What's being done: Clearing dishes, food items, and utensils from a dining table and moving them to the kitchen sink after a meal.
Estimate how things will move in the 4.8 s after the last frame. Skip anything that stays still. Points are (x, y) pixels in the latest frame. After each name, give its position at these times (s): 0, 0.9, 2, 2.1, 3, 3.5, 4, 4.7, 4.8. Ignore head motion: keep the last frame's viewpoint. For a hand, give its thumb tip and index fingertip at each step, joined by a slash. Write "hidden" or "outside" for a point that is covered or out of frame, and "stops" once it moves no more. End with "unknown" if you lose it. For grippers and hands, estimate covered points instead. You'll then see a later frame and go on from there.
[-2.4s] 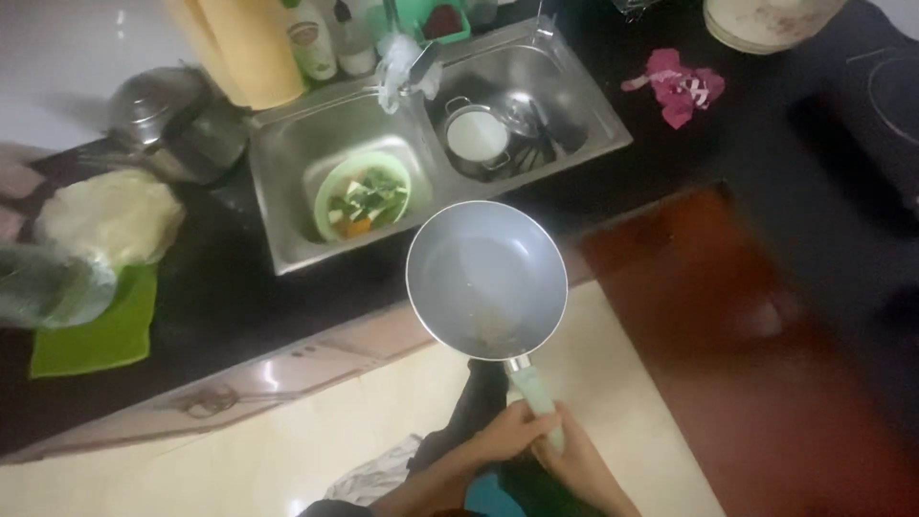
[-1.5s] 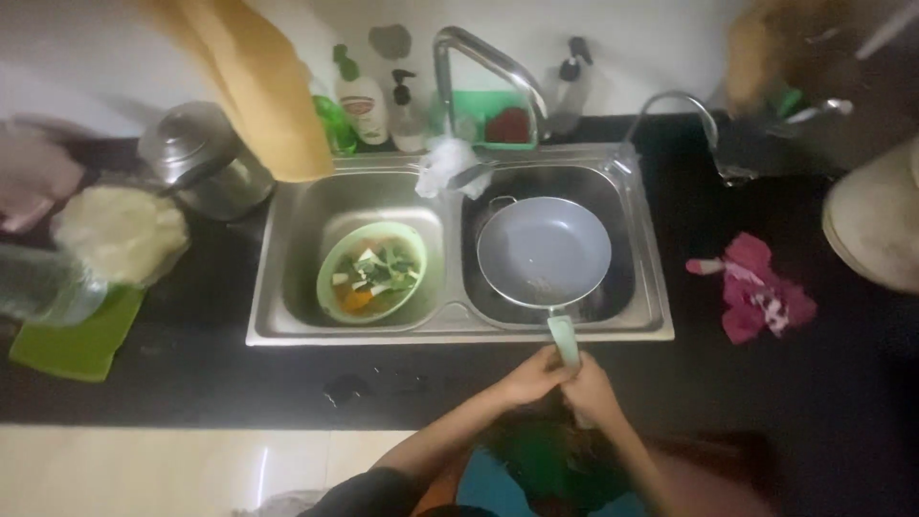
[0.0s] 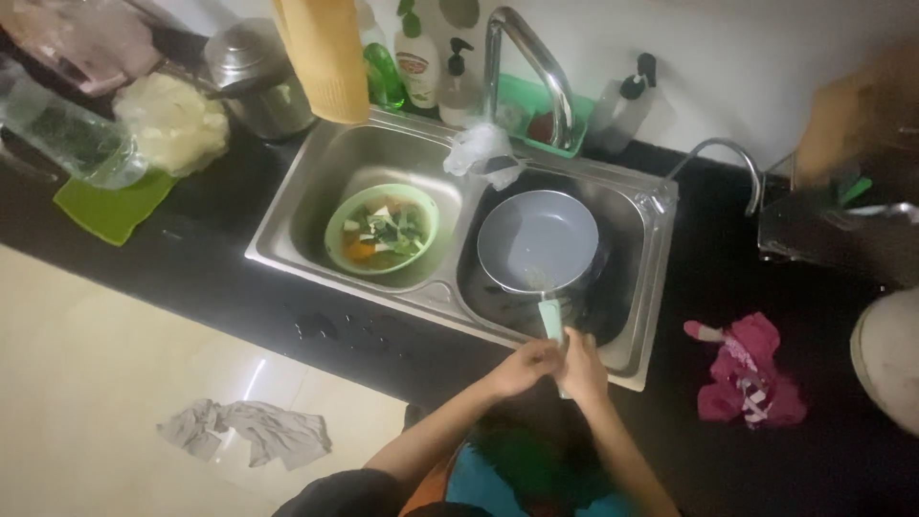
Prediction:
left hand: (552, 366)/(560, 355) (274, 447)/(283, 437) outside outside outside outside unknown
right hand: (554, 359)/(568, 333) (272, 431)/(273, 423) outside outside outside outside outside outside outside

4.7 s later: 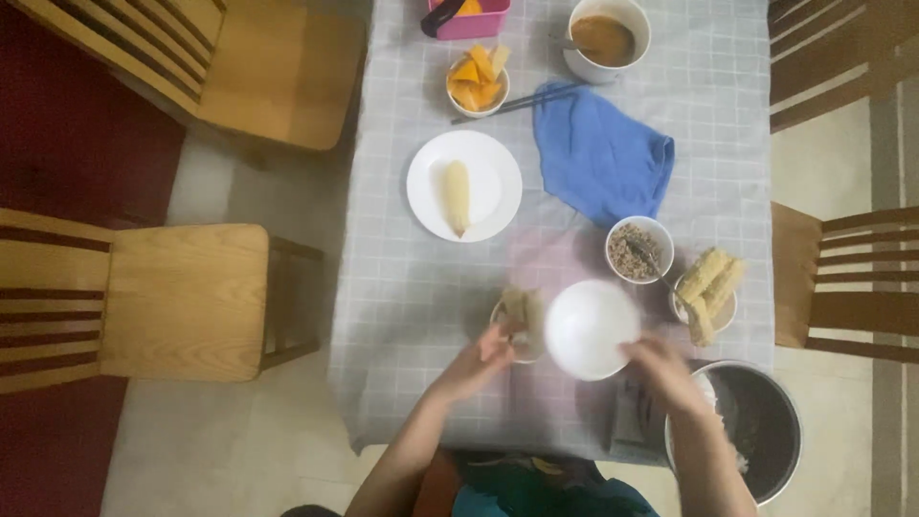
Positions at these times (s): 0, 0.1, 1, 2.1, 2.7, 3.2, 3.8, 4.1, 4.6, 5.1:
small empty white bowl: (592, 329) (539, 359) (409, 356) (416, 395) outside outside outside outside outside outside
pair of black chopsticks: (517, 103) (517, 103) hidden (626, 297) outside outside hidden hidden hidden hidden
left hand: (508, 340)/(517, 314) (504, 362)/(514, 334) (395, 377)/(396, 370) (405, 423)/(405, 395) outside outside outside outside outside outside
right hand: (626, 345)/(624, 336) (577, 366)/(583, 353) (527, 120)/(529, 112) (649, 274)/(613, 297) outside outside outside outside outside outside

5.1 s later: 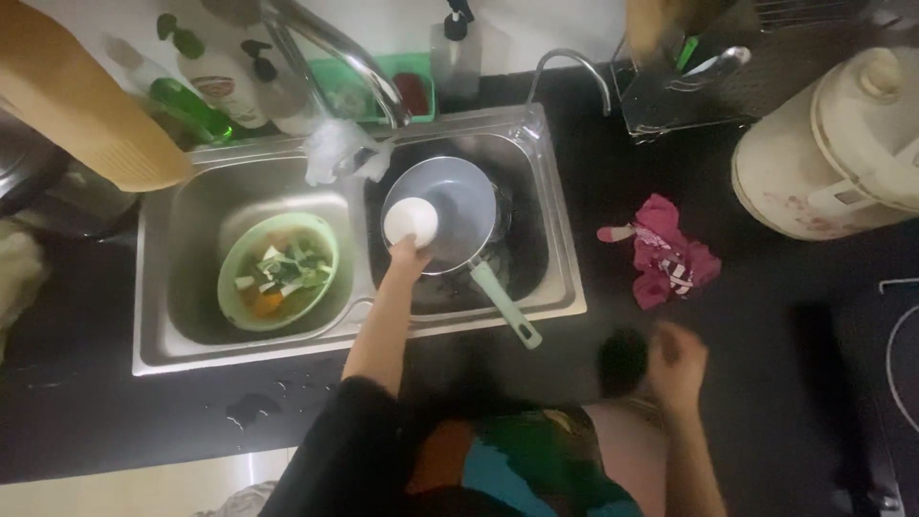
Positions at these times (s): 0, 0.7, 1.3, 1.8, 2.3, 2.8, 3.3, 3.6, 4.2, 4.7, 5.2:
pink cleaning cloth: (668, 254) (597, 193) (387, 395) (217, 397) (591, 364) (697, 292) hidden hidden hidden hidden hidden
left hand: (414, 234)/(413, 234) (393, 383)/(397, 364) outside/(290, 491) outside (248, 502)/(261, 479) (372, 421)/(379, 397) outside outside outside outside outside
right hand: (651, 337)/(658, 321) (588, 214)/(589, 201) (387, 427)/(375, 412) (236, 404)/(230, 390) (594, 385)/(611, 379) (693, 283)/(706, 289) (259, 408)/(254, 405) outside outside outside outside

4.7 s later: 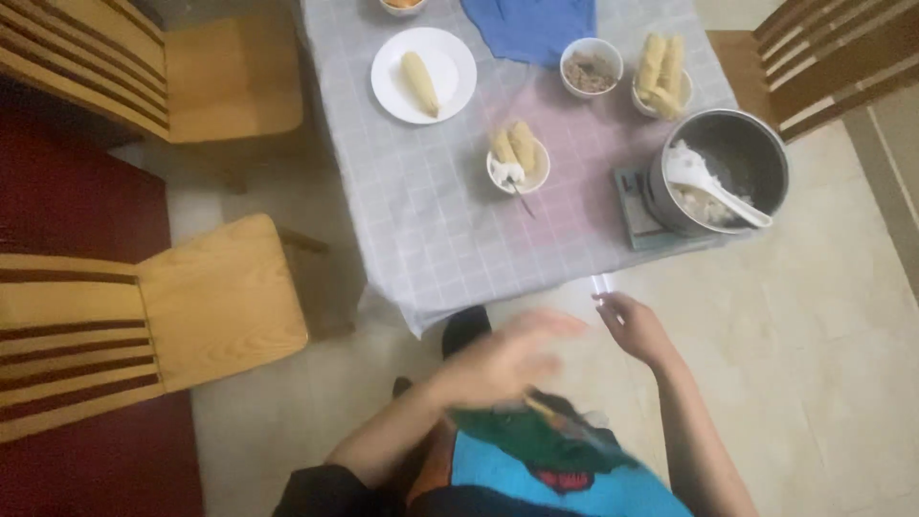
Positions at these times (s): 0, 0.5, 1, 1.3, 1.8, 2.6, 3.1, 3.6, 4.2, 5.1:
white bowl with three corn cobs: (662, 83) (662, 83) (662, 83) (656, 79) (696, 38) (420, 292) outside outside outside outside
left hand: (556, 368)/(580, 333) (490, 217)/(483, 203) (496, 210)/(488, 202) (500, 198)/(486, 188) (485, 191)/(462, 193) (430, 315)/(404, 297) outside outside outside outside
right hand: (598, 308)/(594, 295) (524, 230)/(523, 191) (695, 90)/(691, 87) (677, 91)/(664, 97) (726, 54)/(718, 63) (442, 255)/(423, 257) outside outside outside outside

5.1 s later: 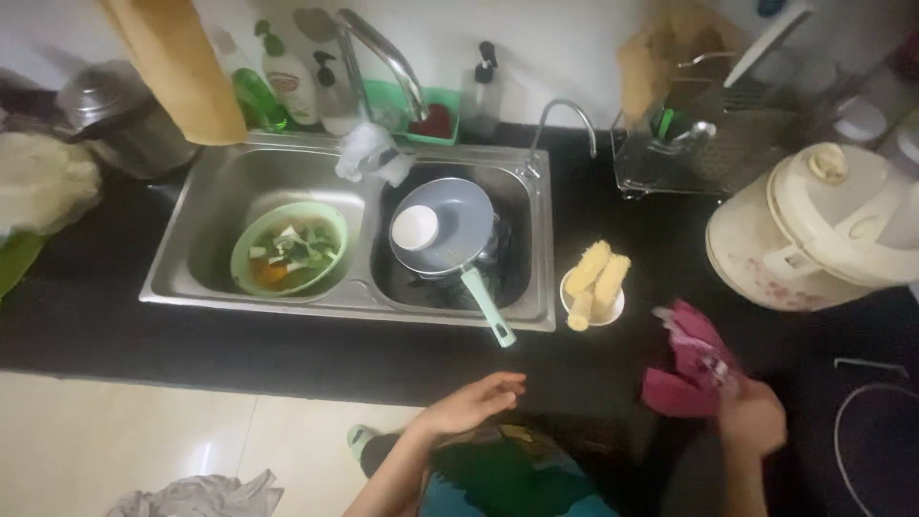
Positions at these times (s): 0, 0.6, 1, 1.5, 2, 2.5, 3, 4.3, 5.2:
pink cleaning cloth: (695, 363) hidden hidden hidden hidden hidden hidden (739, 355) (739, 355)
white bowl with two corn cobs and tissue: outside outside outside outside outside outside outside (384, 490) (655, 337)
metal spoon: outside outside outside outside outside outside outside outside (648, 370)
left hand: (508, 396)/(521, 377) (345, 434)/(348, 415) outside outside outside outside outside outside/(194, 490) (430, 371)/(443, 351)
right hand: (722, 375)/(735, 384) (367, 339)/(369, 334) outside outside outside outside outside outside/(395, 511) (660, 363)/(659, 359)

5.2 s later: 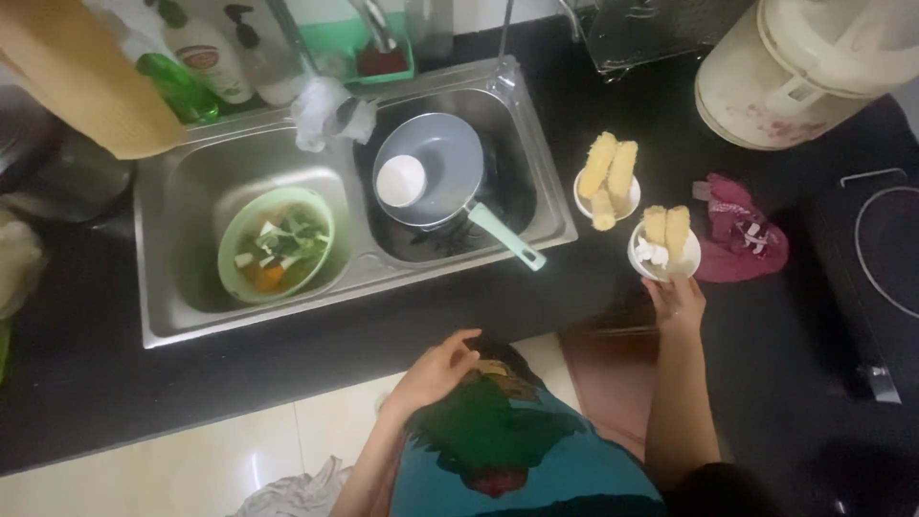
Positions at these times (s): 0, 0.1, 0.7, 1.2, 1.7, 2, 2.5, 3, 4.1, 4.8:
metal spoon: (665, 281) (672, 275) (719, 263) (543, 222) (442, 223) hidden hidden hidden hidden hidden
left hand: (472, 358)/(475, 333) (480, 351)/(481, 326) (500, 333)/(502, 311) (441, 341)/(440, 320) (363, 362)/(361, 341) (396, 350)/(390, 329) (353, 483)/(338, 476) outside outside outside
right hand: (675, 272)/(670, 267) (677, 269)/(672, 260) (780, 265)/(749, 268) (571, 225)/(562, 225) (450, 218)/(451, 212) (459, 272)/(462, 272) (353, 338)/(350, 338) outside outside outside

